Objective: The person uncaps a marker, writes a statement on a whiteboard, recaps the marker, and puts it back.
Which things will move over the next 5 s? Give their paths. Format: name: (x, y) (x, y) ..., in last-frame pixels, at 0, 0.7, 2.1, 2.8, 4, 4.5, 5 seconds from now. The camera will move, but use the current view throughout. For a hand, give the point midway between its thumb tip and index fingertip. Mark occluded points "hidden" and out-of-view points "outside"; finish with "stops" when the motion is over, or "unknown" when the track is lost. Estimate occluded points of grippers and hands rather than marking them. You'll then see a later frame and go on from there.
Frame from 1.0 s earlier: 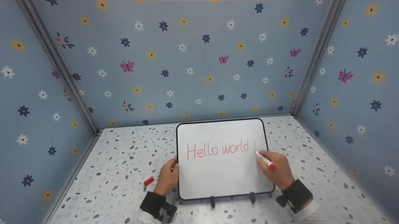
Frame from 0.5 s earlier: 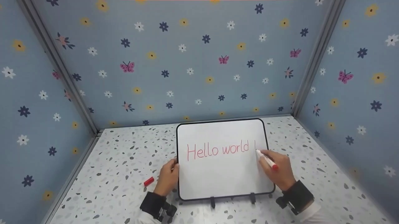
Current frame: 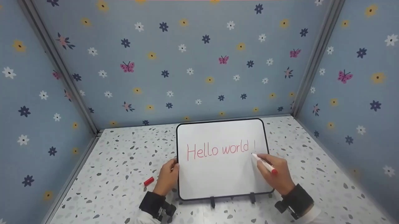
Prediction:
white marker with red end: (265, 164) (262, 174) (254, 183) (250, 184) (240, 186) (238, 186) (237, 186)
red marker cap: (148, 181) hidden (150, 181) (162, 168) (205, 184) (211, 186) (215, 187)
left hand: (175, 159) (168, 158) (145, 180) (160, 168) (201, 184) (208, 186) (213, 187)
right hand: (253, 156) (248, 165) (240, 179) (239, 179) (237, 184) (236, 185) (233, 185)

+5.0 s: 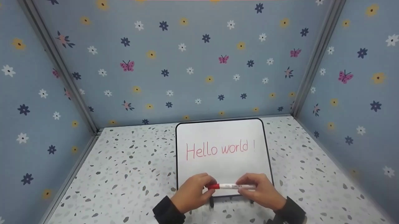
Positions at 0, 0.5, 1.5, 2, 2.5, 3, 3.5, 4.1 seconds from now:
white marker with red end: (236, 186) (236, 187) (232, 186) (237, 183) (262, 162) (283, 154) (288, 168) (286, 176)
red marker cap: (214, 186) (216, 187) (217, 185) (221, 182) (247, 155) (272, 143) (278, 159) (278, 166)
left hand: (211, 186) (213, 186) (214, 184) (210, 180) (184, 168) (166, 166) (159, 169) (158, 170)
right hand: (232, 184) (227, 185) (226, 184) (231, 182) (257, 161) (279, 152) (284, 166) (284, 175)

